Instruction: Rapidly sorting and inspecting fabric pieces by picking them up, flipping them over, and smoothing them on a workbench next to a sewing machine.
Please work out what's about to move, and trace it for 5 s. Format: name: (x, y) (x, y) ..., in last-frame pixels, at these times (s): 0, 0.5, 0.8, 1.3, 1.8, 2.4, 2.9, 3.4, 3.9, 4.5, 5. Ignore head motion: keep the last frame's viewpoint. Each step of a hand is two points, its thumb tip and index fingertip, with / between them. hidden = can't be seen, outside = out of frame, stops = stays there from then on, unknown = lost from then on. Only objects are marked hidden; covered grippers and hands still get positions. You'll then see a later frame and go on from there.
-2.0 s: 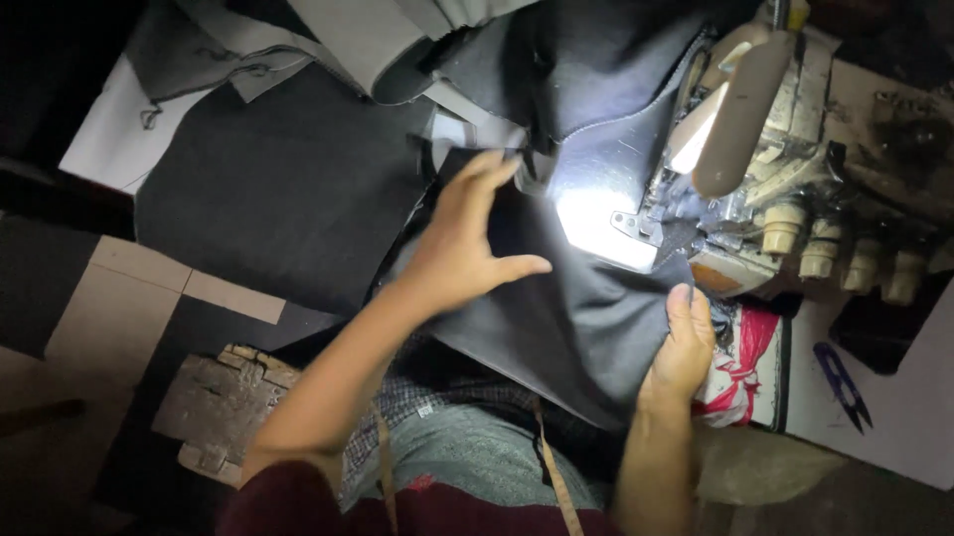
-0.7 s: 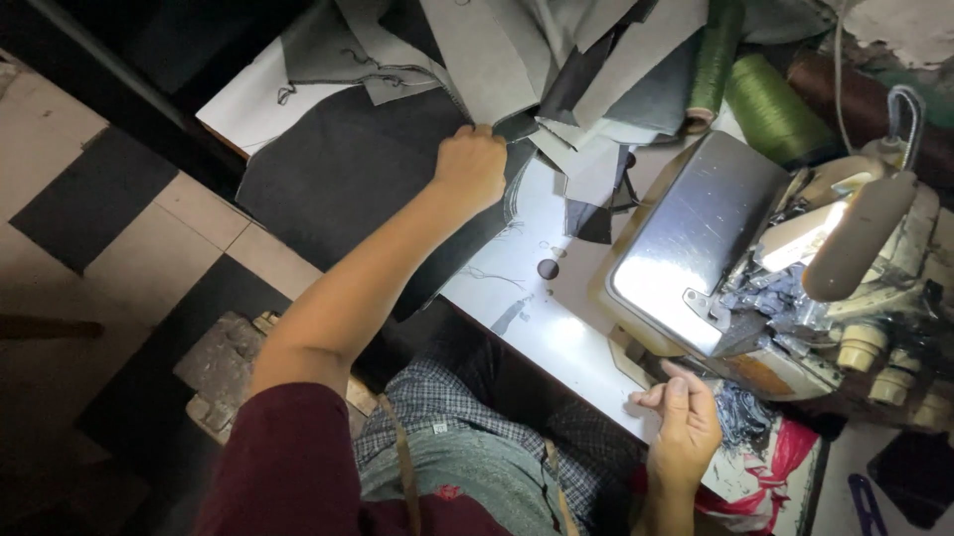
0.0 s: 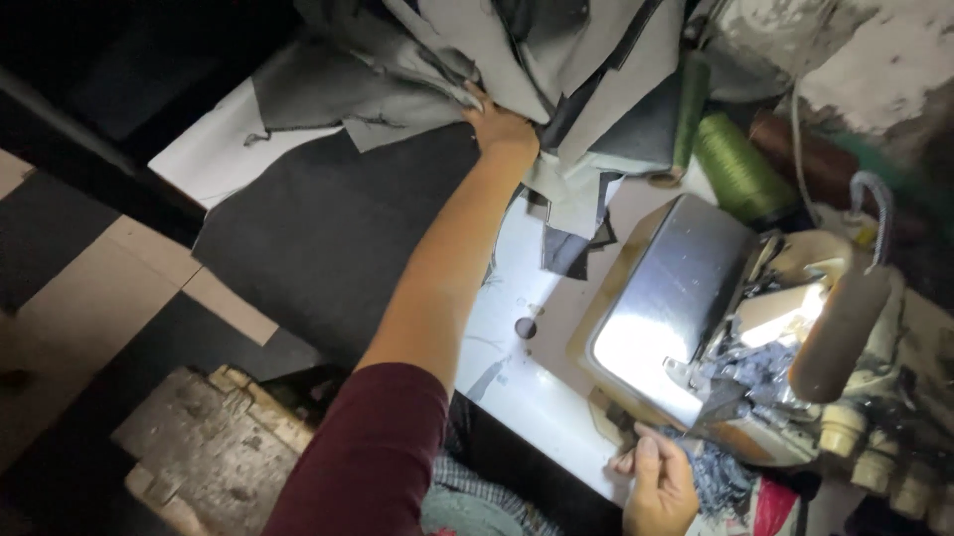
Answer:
stack of cut denim panels: (328, 238) (328, 238) (353, 234) (353, 198) (389, 216) (372, 234) (396, 239) (396, 224) stops
dark denim panel with gray underside: (484, 52) (452, 95) (452, 95) (452, 95) (452, 95) (452, 95) (452, 95) (452, 95) (452, 95) hidden hidden
dark denim panel with gray underside: hidden hidden hidden hidden hidden hidden (380, 256) (416, 244) (468, 276) (578, 441) (618, 439)
left hand: (534, 129)/(506, 102) (493, 202)/(487, 158) (392, 353)/(432, 299) (319, 238)/(345, 145) (371, 301)/(425, 259) (353, 370)/(405, 337) (426, 387)/(444, 360) (513, 289)/(504, 256) (501, 254)/(503, 229) (641, 408)/(669, 402) (665, 402)/(702, 380)
right hand: (648, 441)/(640, 426) (649, 446)/(642, 431) (607, 447)/(598, 432) (448, 326)/(475, 291) (480, 282)/(475, 259) (410, 203)/(446, 137) (517, 295)/(573, 247) (536, 427)/(529, 395) (500, 353)/(555, 294) (605, 499)/(623, 445) (662, 518)/(666, 480)

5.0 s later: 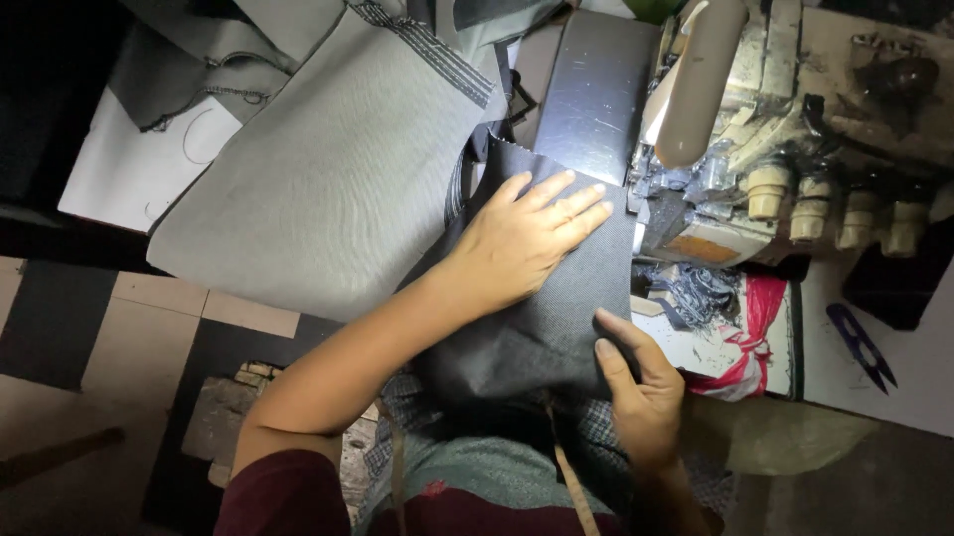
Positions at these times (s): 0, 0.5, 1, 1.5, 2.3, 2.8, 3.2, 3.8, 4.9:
dark denim panel with gray underside: (537, 290) (550, 265) (558, 254) (533, 223) (529, 156) (557, 106) (552, 73) (560, 96) (560, 96)
dark denim panel with gray underside: (328, 171) (328, 171) (328, 171) (328, 171) (328, 171) (328, 171) (310, 182) (293, 183) (552, 361)
left hand: (575, 240)/(607, 204) (583, 218)/(615, 185) (580, 189)/(619, 160) (599, 271)/(576, 201) (603, 137)/(611, 81) (475, 72)/(482, 20) (399, 275)/(383, 266) (360, 260)/(357, 242) (603, 309)/(605, 244)
right hand: (603, 346)/(601, 312) (601, 331)/(592, 313) (594, 334)/(586, 315) (589, 333)/(582, 312) (536, 262)/(520, 239) (439, 231)/(443, 178) (440, 89)/(474, 30) (384, 226)/(353, 217) (640, 292)/(657, 273)

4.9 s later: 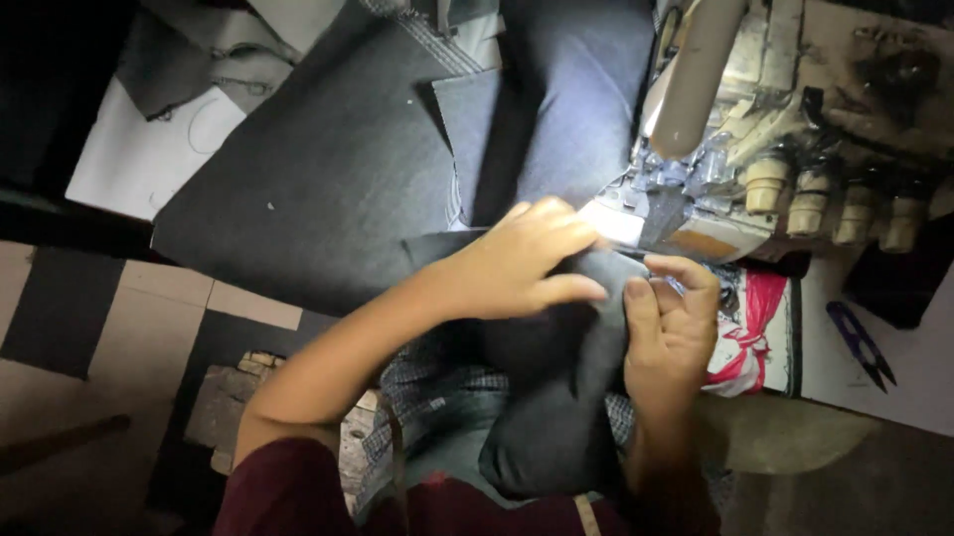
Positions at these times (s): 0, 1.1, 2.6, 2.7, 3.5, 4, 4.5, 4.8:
dark denim panel with gray underside: (559, 112) (559, 112) (559, 112) (559, 112) (559, 112) (559, 112) (416, 78) outside
dark denim panel with gray underside: (552, 350) (542, 264) (529, 152) (534, 130) (529, 260) (560, 281) (451, 158) outside
left hand: (602, 295)/(605, 233) (611, 169)/(610, 155) (612, 177)/(617, 101) (617, 152)/(624, 78) (492, 233)/(472, 200) (461, 269)/(386, 147) (350, 39)/(327, 36) (351, 61)/(359, 63)
right hand: (639, 281)/(656, 263) (639, 283)/(635, 259) (617, 256)/(620, 228) (615, 250)/(617, 219) (600, 261)/(584, 243) (651, 256)/(648, 252) (605, 286)/(580, 277) (594, 292)/(574, 284)

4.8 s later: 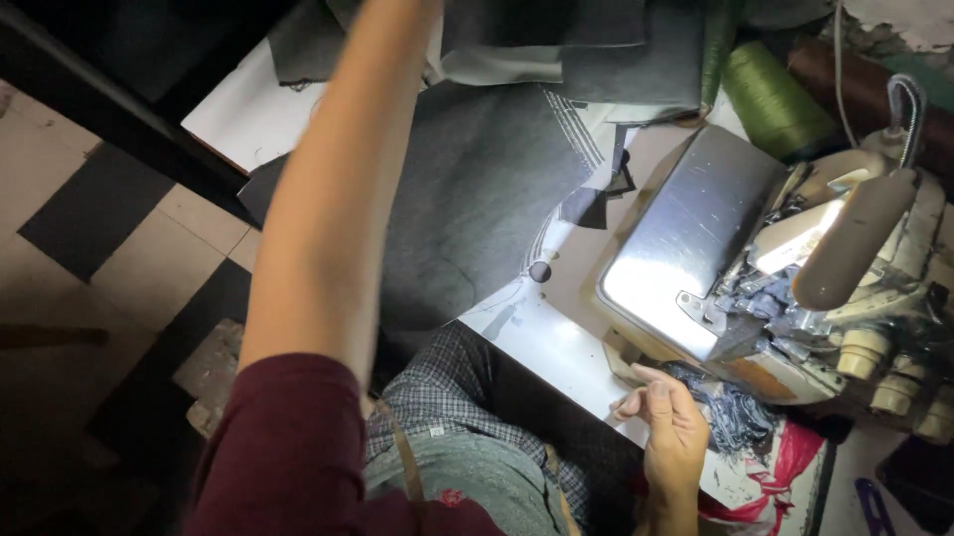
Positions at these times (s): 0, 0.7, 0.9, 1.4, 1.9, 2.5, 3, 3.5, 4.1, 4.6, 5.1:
dark denim panel with gray underside: (507, 30) (503, 53) stops
dark denim panel with gray underside: (447, 201) (419, 208) (424, 209) (417, 200) (451, 197) (601, 347) (622, 330) (625, 320) (627, 292) (644, 241) (681, 203)
left hand: (506, 99)/(513, 104) (508, 151)/(504, 140) (486, 152)/(484, 142) (510, 188)/(508, 179) (560, 227)/(567, 217) (653, 344)/(684, 316) (669, 320)/(706, 285) (666, 361)/(685, 314) (687, 302)/(706, 244) (730, 217)/(761, 186) (555, 141)/(561, 108)
right hand: (656, 383)/(634, 367) (588, 365)/(574, 352) (510, 301)/(549, 252) (515, 291)/(538, 252) (526, 289)/(588, 238) (644, 427)/(681, 389) (675, 414)/(672, 386) (663, 410)/(658, 391) (628, 398)/(625, 378) (596, 324)/(589, 297) (547, 247)/(571, 200)

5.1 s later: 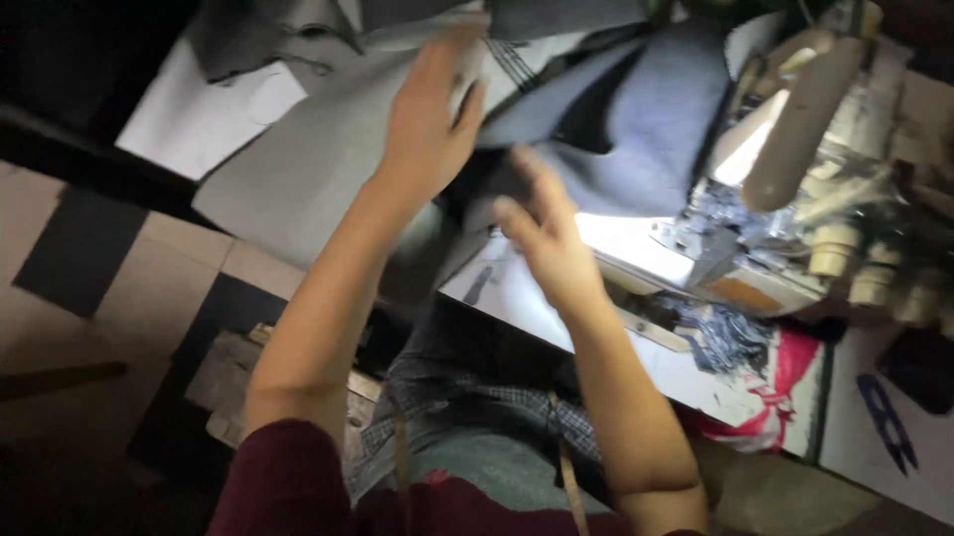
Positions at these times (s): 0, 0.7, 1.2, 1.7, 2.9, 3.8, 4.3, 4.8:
dark denim panel with gray underside: (619, 134) (617, 117) (617, 156) stops
dark denim panel with gray underside: (335, 164) (347, 160) (285, 183) (477, 360) (590, 262) (583, 186) (597, 123) (585, 189)
left hand: (486, 92)/(483, 54) (439, 264)/(427, 250) (253, 209)/(209, 170) (447, 380)/(408, 387) (648, 185)/(634, 178) (650, 255)/(668, 199) (675, 145)/(703, 108) (557, 227)/(544, 208)
right hand: (499, 206)/(517, 152) (464, 174)/(429, 145) (312, 166)/(271, 142) (584, 372)/(547, 335) (687, 316)/(681, 295) (662, 306)/(651, 285) (654, 276)/(670, 251) (647, 299)/(623, 278)

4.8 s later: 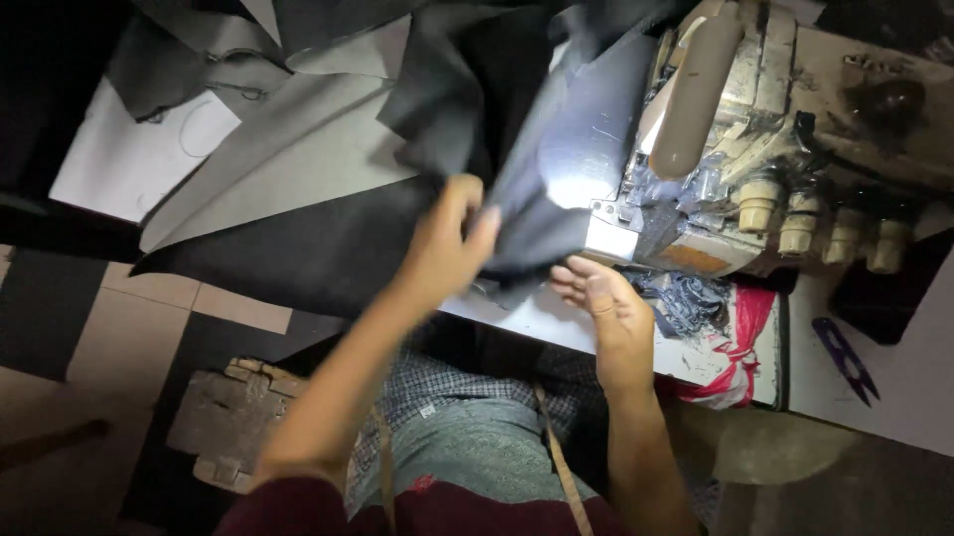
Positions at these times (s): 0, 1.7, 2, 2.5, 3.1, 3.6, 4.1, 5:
dark denim panel with gray underside: (514, 67) (329, 13) (255, 41) stops
dark denim panel with gray underside: (514, 179) (372, 9) (369, 38) stops
dark denim panel with gray underside: (306, 194) (306, 194) (280, 213) (266, 221) (483, 280) (511, 261) (532, 242) (524, 147)
left hand: (501, 218)/(486, 202) outside (417, 160)/(392, 136) (383, 155)/(380, 142) (545, 267)/(568, 239) (562, 244)/(578, 205) (573, 190)/(591, 145) (577, 140)/(610, 118)
right hand: (593, 277)/(571, 259) (593, 307)/(576, 311) (575, 299)/(563, 304) (407, 294)/(446, 209) (546, 365)/(565, 322) (591, 347)/(591, 331) (575, 338)/(569, 320) (475, 256)/(454, 226)

